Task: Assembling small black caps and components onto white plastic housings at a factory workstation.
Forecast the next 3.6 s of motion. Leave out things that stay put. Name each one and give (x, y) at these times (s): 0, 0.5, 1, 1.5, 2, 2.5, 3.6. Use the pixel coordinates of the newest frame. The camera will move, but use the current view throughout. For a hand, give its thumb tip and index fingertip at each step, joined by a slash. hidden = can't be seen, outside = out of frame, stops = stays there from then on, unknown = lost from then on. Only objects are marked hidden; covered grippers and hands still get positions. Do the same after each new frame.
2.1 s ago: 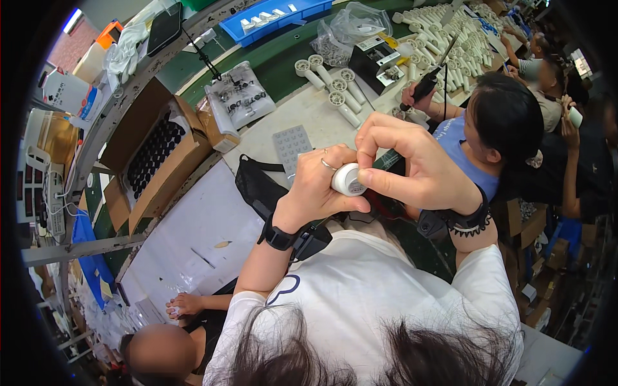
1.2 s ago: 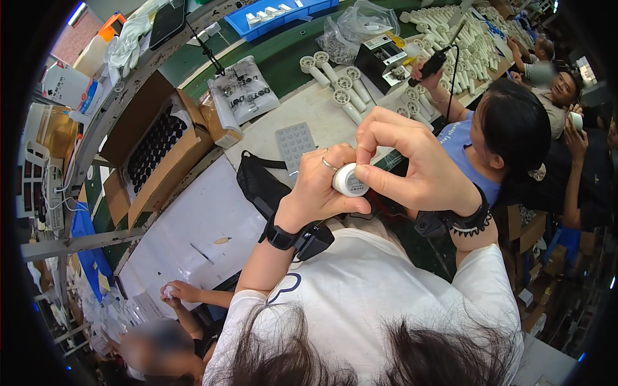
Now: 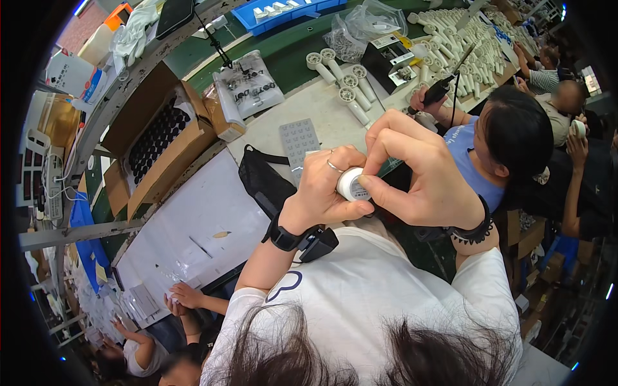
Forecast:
white handheld fan with round label: (351, 182) (342, 181) (343, 185) (343, 189) (337, 183) (333, 177) (328, 192)
left hand: (376, 213)/(360, 168) (357, 213)/(350, 167) (350, 216)/(352, 169) (346, 223)/(353, 173) (330, 212)/(350, 171) (318, 162)/(347, 176) (308, 210)/(347, 181)
right hand: (370, 182)/(380, 174) (379, 180)/(379, 159) (351, 211)/(356, 166) (344, 208)/(348, 181) (337, 201)/(345, 185) (330, 195)/(355, 154) (336, 227)/(329, 174)

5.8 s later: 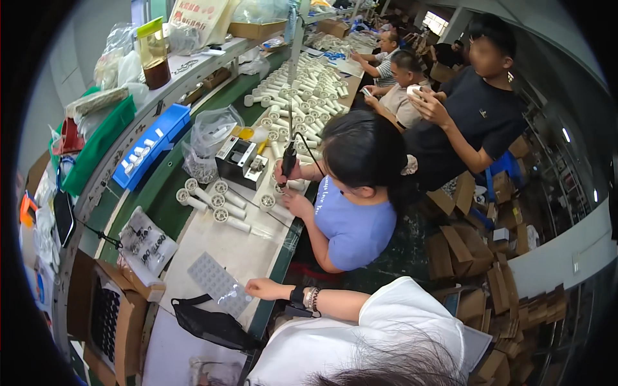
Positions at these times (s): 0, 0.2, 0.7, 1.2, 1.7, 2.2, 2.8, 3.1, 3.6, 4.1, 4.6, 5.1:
white handheld fan with round label: (201, 376) (202, 374) (206, 373) (206, 371) (210, 373) (200, 376) (172, 375) (172, 375) (172, 375) (171, 353) (146, 331) (207, 288)
white handheld fan with open hub: (232, 220) (232, 220) (232, 220) (232, 220) (232, 220) (232, 220) (232, 220) (230, 219) (241, 231) (242, 245) (227, 256) (227, 256)
left hand: (171, 355)/(166, 352) (167, 362)/(162, 358) (175, 375)/(167, 370) (179, 378)/(169, 372) (192, 383)/(179, 374) (204, 375)/(188, 365) (229, 360)/(232, 361) (231, 364)/(232, 364) (229, 350)/(224, 351) (187, 352)/(179, 350) (158, 324)/(161, 310) (197, 248)/(220, 234)
right hand: (248, 291)/(247, 289) (260, 293)/(259, 292) (270, 296)/(272, 297) (276, 298)/(277, 298) (286, 298)/(286, 298) (295, 298)/(296, 298) (264, 254)/(262, 245) (246, 230)/(250, 216) (250, 245)/(255, 235) (270, 259)/(268, 243) (261, 291)/(255, 282) (277, 335)/(274, 301)

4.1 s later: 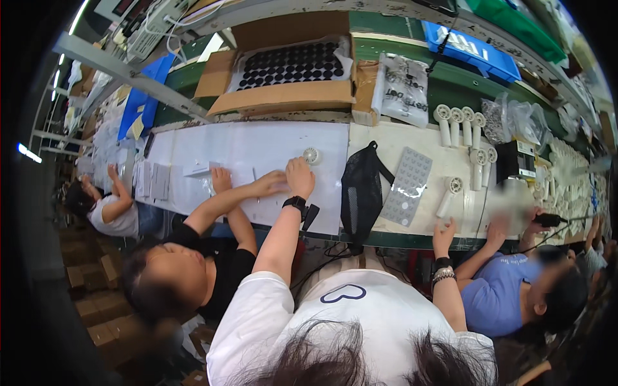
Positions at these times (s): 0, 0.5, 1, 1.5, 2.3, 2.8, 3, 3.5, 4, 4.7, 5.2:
white handheld fan with round label: (308, 160) (387, 155) (539, 271) (532, 287) (532, 306) (533, 309) (533, 306) (533, 300) (535, 296) (512, 256) (467, 219)
left hand: (306, 170)/(303, 160) (363, 149)/(378, 146) (527, 216)/(530, 228) (525, 233)/(525, 256) (529, 257)/(527, 265) (533, 266)/(532, 268) (532, 266)/(532, 266) (532, 263)/(532, 261) (532, 267)/(536, 260) (503, 229)/(514, 237) (455, 198)/(468, 205)
right hand: (438, 226)/(452, 218) (423, 239)/(429, 229) (480, 332)/(521, 324) (489, 320)/(525, 320) (485, 332)/(518, 331) (491, 337)/(518, 336) (492, 334)/(518, 334) (491, 327)/(519, 329) (496, 334)/(530, 325) (451, 319)/(477, 314) (440, 314)/(459, 311)

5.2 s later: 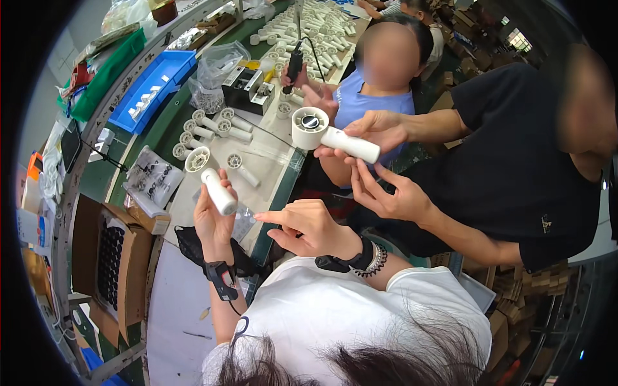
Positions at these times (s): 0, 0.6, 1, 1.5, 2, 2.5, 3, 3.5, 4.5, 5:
white handheld fan with round label: (211, 180) (185, 290) (193, 298) (186, 300) stops
white handheld fan with black cap: (333, 136) (333, 136) (333, 136) (333, 136) (333, 136) (333, 136) (216, 271) (203, 286) (211, 283) (208, 286)
left hand: (200, 185)/(213, 171) (181, 291)/(189, 283) (188, 296)/(195, 293) (193, 302)/(196, 301) (200, 307)/(194, 311) (211, 275)/(207, 275) (203, 274)/(195, 279) (195, 287)/(181, 296) (215, 283)/(201, 292) (223, 287)/(204, 298)
right hand: (274, 232)/(260, 217) (263, 245)/(248, 242) (258, 254)/(244, 252) (249, 270)/(239, 269) (254, 275)/(245, 274) (255, 282)/(244, 281) (255, 286)/(245, 284) (250, 288)/(241, 286) stops

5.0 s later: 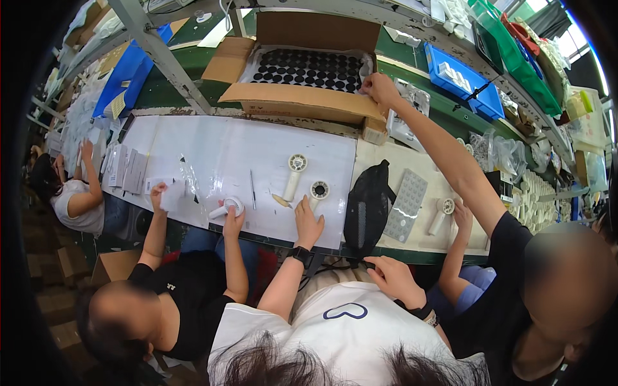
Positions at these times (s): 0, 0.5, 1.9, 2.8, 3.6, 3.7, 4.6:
left hand: (321, 216)/(303, 195) (321, 218)/(304, 198) (318, 212)/(306, 196) (329, 198)/(320, 182) (331, 203)/(327, 189) (333, 204)/(330, 188) (343, 210)/(343, 193)
right hand: (371, 272)/(369, 261) (372, 274)/(370, 263) (369, 272)/(367, 260) (366, 276)/(364, 264) (354, 269)/(356, 259) stops

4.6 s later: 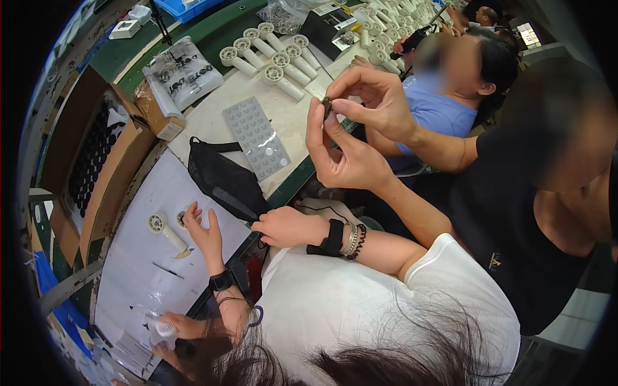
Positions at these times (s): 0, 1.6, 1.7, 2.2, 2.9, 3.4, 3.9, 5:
left hand: (210, 212)/(196, 203) (220, 211)/(206, 205) (222, 210)/(208, 204) (216, 215)/(203, 208) (227, 216)/(215, 209) (237, 215)/(226, 207) (246, 214)/(236, 206) (283, 185)/(265, 174)

